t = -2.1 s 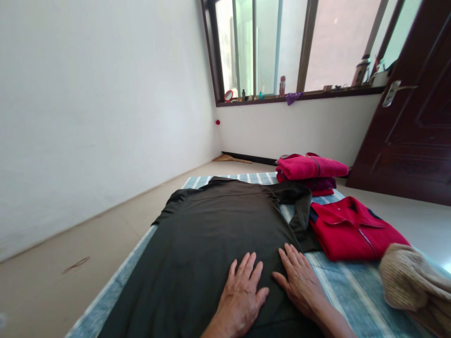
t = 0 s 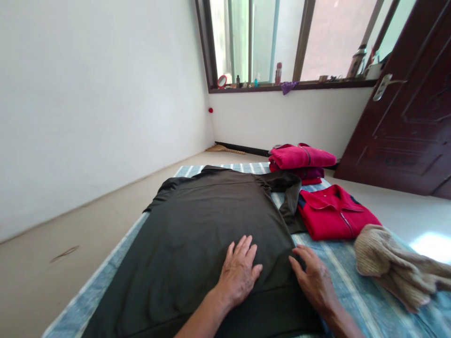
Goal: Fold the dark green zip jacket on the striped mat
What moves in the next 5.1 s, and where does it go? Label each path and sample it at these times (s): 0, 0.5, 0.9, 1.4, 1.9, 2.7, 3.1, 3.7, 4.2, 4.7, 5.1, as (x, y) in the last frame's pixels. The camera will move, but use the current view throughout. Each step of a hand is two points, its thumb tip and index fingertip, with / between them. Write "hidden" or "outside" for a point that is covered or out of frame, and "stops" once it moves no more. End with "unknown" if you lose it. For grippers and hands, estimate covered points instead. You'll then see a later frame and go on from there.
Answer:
left hand: (259, 268)/(259, 247) (278, 272)/(278, 253) (281, 275)/(278, 252) (284, 277)/(278, 251) (291, 268)/(278, 242) (292, 269)/(277, 242) unknown
right hand: (292, 257)/(291, 251) (291, 268)/(289, 261) (298, 276)/(295, 271) (298, 273)/(294, 277) (301, 273)/(297, 279) (294, 277)/(296, 265) stops

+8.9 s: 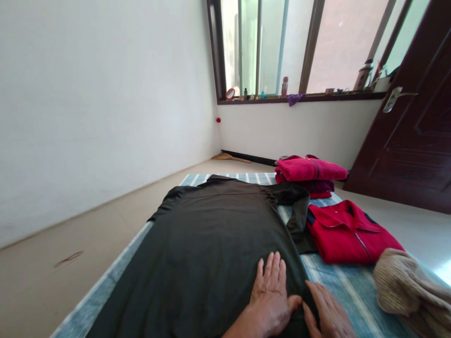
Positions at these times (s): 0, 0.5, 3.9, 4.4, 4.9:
dark green zip jacket: (216, 245) (216, 245) (215, 235) (214, 233) (198, 249)
left hand: (301, 300)/(285, 262) (293, 307)/(277, 263) (276, 197)/(273, 197) (217, 155)/(217, 157) (186, 169)/(186, 170)

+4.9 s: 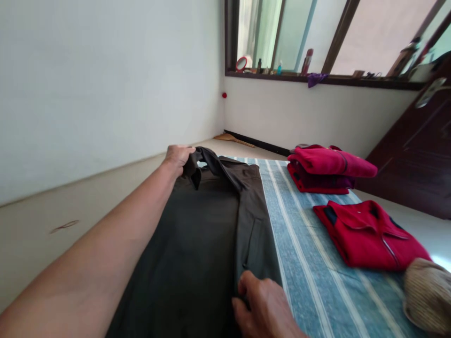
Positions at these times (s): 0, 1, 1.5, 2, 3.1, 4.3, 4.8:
dark green zip jacket: (204, 235) (205, 235) (204, 241) (206, 240) (207, 247) (215, 245) (214, 255)
left hand: (196, 145)/(195, 146) (180, 160)/(179, 158) (176, 166)/(173, 167) unknown
right hand: (243, 305)/(242, 301) (239, 318)/(235, 312) (238, 323)/(238, 317) (229, 337)/(233, 329) (280, 293)/(279, 282) (286, 290)/(283, 273) (258, 267)/(254, 250)

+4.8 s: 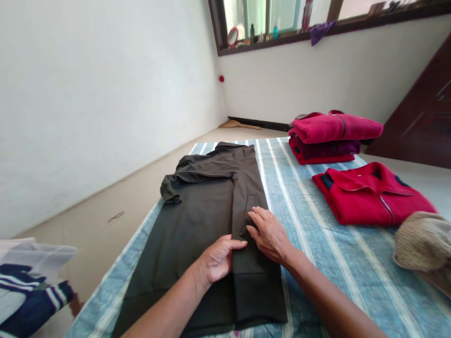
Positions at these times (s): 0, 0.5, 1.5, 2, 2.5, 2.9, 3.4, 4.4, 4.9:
dark green zip jacket: (210, 221) (210, 222) (209, 220) (207, 206) (212, 198) stops
left hand: (248, 246)/(250, 239) (249, 270)/(246, 263) (235, 281)/(230, 258) (226, 193)/(223, 192) (232, 174)/(229, 179) (230, 177)/(229, 176) (228, 179)/(228, 179) (246, 202)/(241, 191) (247, 203)/(239, 192)
right hand: (250, 228)/(247, 216) (243, 237)/(247, 218) (241, 240)/(243, 222) (231, 201)/(233, 193) (233, 194)/(239, 183) (233, 193)/(239, 183) (234, 193)/(240, 182) (250, 180)/(246, 177) (260, 176)/(259, 172)

